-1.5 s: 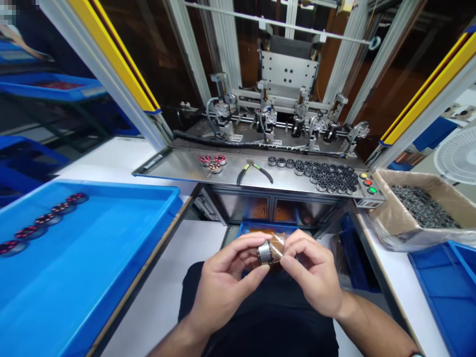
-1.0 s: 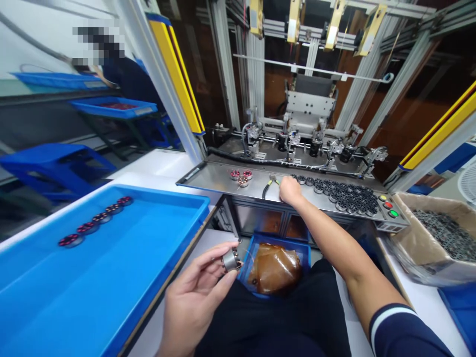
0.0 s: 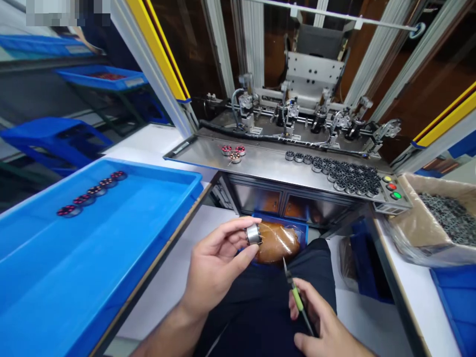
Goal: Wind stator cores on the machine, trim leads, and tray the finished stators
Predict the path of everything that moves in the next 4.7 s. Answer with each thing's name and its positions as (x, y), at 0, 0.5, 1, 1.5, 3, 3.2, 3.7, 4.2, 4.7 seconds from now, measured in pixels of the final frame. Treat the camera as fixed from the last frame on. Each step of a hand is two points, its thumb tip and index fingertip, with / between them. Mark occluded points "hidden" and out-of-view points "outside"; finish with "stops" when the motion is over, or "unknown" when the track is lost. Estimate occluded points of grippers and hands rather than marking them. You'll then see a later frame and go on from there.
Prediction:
copper-wound stator: (254, 235) (257, 240) (261, 240) (261, 242) (268, 256) (268, 254) (269, 249) stops
green and black wire cutters: (297, 297) (283, 283) (287, 279) (292, 277) (290, 279) (294, 274) (314, 274) (312, 290) (301, 282)
left hand: (257, 245)/(253, 223) (261, 250)/(259, 228) (263, 251)/(262, 228) (261, 250)/(261, 231) (265, 264)/(269, 256) (265, 263)/(269, 255) (262, 258)/(270, 244) (260, 257)/(271, 246) (257, 262)/(258, 245)
right hand: (293, 339)/(288, 282) (293, 312)/(275, 259) (292, 308)/(275, 259) (296, 302)/(282, 259) (293, 304)/(280, 258) (295, 294)/(283, 254) (312, 298)/(299, 254) (323, 344)/(293, 274) (314, 337)/(286, 269)

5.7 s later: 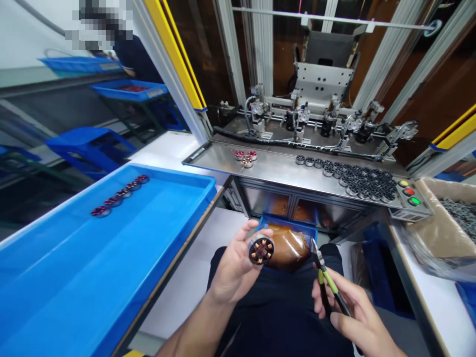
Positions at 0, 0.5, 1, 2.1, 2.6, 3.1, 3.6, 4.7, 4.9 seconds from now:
copper-wound stator: (261, 251) (262, 250) (260, 244) (268, 258) (125, 225) (74, 224) (85, 221) stops
green and black wire cutters: (325, 279) (324, 279) (324, 280) (308, 275) (275, 165) (273, 162) (271, 162) (270, 158) (273, 163)
red-wound stator: (239, 156) (239, 156) (239, 156) (239, 156) (239, 156) (239, 156) (239, 156) (221, 174) (238, 225)
left hand: (251, 261)/(255, 225) (252, 256)/(258, 225) (248, 248)/(259, 225) (258, 276)/(258, 234) (137, 222)/(120, 216) (77, 214)/(67, 216) (107, 186)/(93, 183) (228, 177)/(203, 151) (245, 234)/(207, 202)
right hand: (331, 314)/(317, 268) (328, 314)/(314, 275) (326, 315)/(313, 271) (308, 310)/(296, 264) (277, 171)/(276, 160) (269, 166)/(274, 160) (269, 166)/(272, 161) (265, 164)/(268, 156) (265, 196)/(263, 191)

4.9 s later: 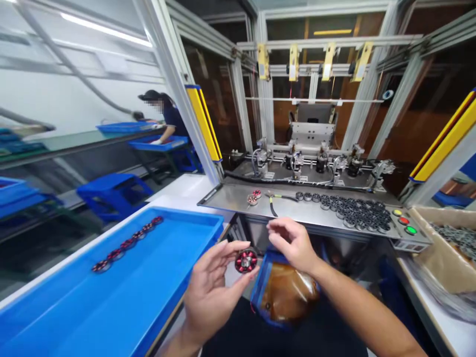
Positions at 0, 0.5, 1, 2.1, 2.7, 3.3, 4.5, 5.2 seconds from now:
red-wound stator: (246, 261) (275, 289) (275, 278) (288, 289) (293, 288) (294, 305) (287, 298) (289, 304)
left hand: (252, 268)/(227, 240) (281, 305)/(260, 265) (281, 290)/(264, 254) (290, 299)/(281, 261) (303, 300)/(302, 272) (301, 316)/(299, 286) (297, 310)/(291, 279) (300, 314)/(295, 283)
right hand: (268, 232)/(267, 227) (311, 310)/(317, 317) (281, 340)/(278, 339) (312, 317)/(313, 301) (314, 288)/(318, 301) (309, 296)/(311, 302) (307, 295)/(309, 293) (310, 298)/(310, 308)

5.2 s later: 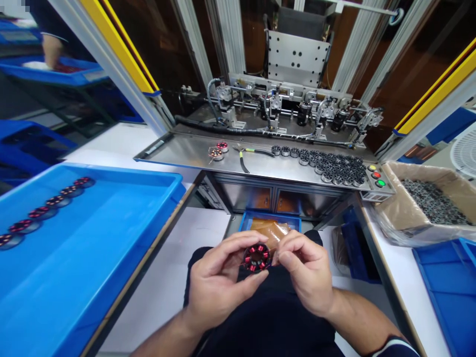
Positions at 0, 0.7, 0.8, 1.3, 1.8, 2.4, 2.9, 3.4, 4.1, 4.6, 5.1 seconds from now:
red-wound stator: (257, 259) (255, 265) (253, 269) (253, 262) (262, 261) (261, 258) (266, 247) (266, 244) (268, 253) (270, 252) (264, 248)
left hand: (266, 269)/(259, 242) (265, 278)/(259, 249) (264, 276)/(256, 250) (265, 277)/(259, 243) (267, 285)/(270, 245) (275, 276)/(255, 246) (255, 250)/(265, 234) (252, 255)/(265, 234) (259, 264)/(270, 246) (268, 270)/(248, 247) (265, 265)/(248, 241)
right hand: (278, 255)/(277, 264) (278, 270)/(273, 277) (280, 274)/(275, 282) (273, 292)/(277, 255) (279, 281)/(270, 284) (284, 261)/(275, 267) (282, 247)/(277, 255) (285, 244)/(280, 255) (287, 256)/(279, 263) (277, 238)/(276, 255) (274, 238)/(273, 254)

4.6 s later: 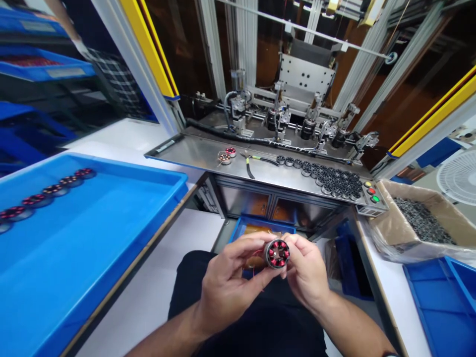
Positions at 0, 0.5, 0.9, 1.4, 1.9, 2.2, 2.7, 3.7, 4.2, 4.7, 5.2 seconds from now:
red-wound stator: (277, 254) (272, 249) (275, 258) (270, 268) (267, 268) (267, 261) (258, 276) (250, 252) (260, 249) (262, 269) (261, 253)
left hand: (274, 271)/(263, 246) (272, 266)/(261, 241) (267, 269)/(263, 249) (259, 278)/(279, 261) (263, 283)/(276, 258) (266, 275)/(274, 254) (245, 250)/(278, 293) (245, 285)/(245, 238) (254, 259)/(273, 240) (255, 243)/(281, 287) (260, 268)/(258, 230)
right hand: (285, 241)/(281, 258) (282, 241)/(278, 257) (284, 241)/(282, 259) (289, 270)/(282, 276) (281, 287)/(278, 270) (281, 272)/(277, 268) (277, 269)/(266, 276) (280, 243)/(275, 255) (279, 246)/(273, 261) (279, 258)/(270, 274) (280, 237)/(278, 251)

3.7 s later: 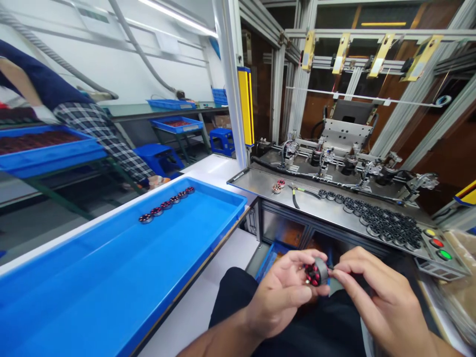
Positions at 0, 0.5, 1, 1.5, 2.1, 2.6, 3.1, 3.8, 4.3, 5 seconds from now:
red-wound stator: (316, 274) (317, 276) (317, 296) (321, 278) (317, 262) (325, 280) (327, 280) (321, 280) (325, 290) (309, 281)
left hand: (314, 300)/(311, 261) (314, 283)/(327, 271) (311, 269)/(336, 322) (320, 293)/(315, 257) (320, 280)/(312, 257) (322, 304)/(323, 271) (328, 295)/(330, 267) (320, 293)/(327, 272) (318, 300)/(332, 287) (306, 299)/(314, 280)
right hand: (339, 272)/(337, 282) (340, 275)/(336, 287) (340, 286)/(334, 298) (339, 266)/(337, 280) (323, 280)/(318, 299) (343, 288)/(313, 285) (331, 300)/(340, 271) (350, 282)/(349, 294) (333, 298)/(338, 312) (332, 286)/(337, 299)

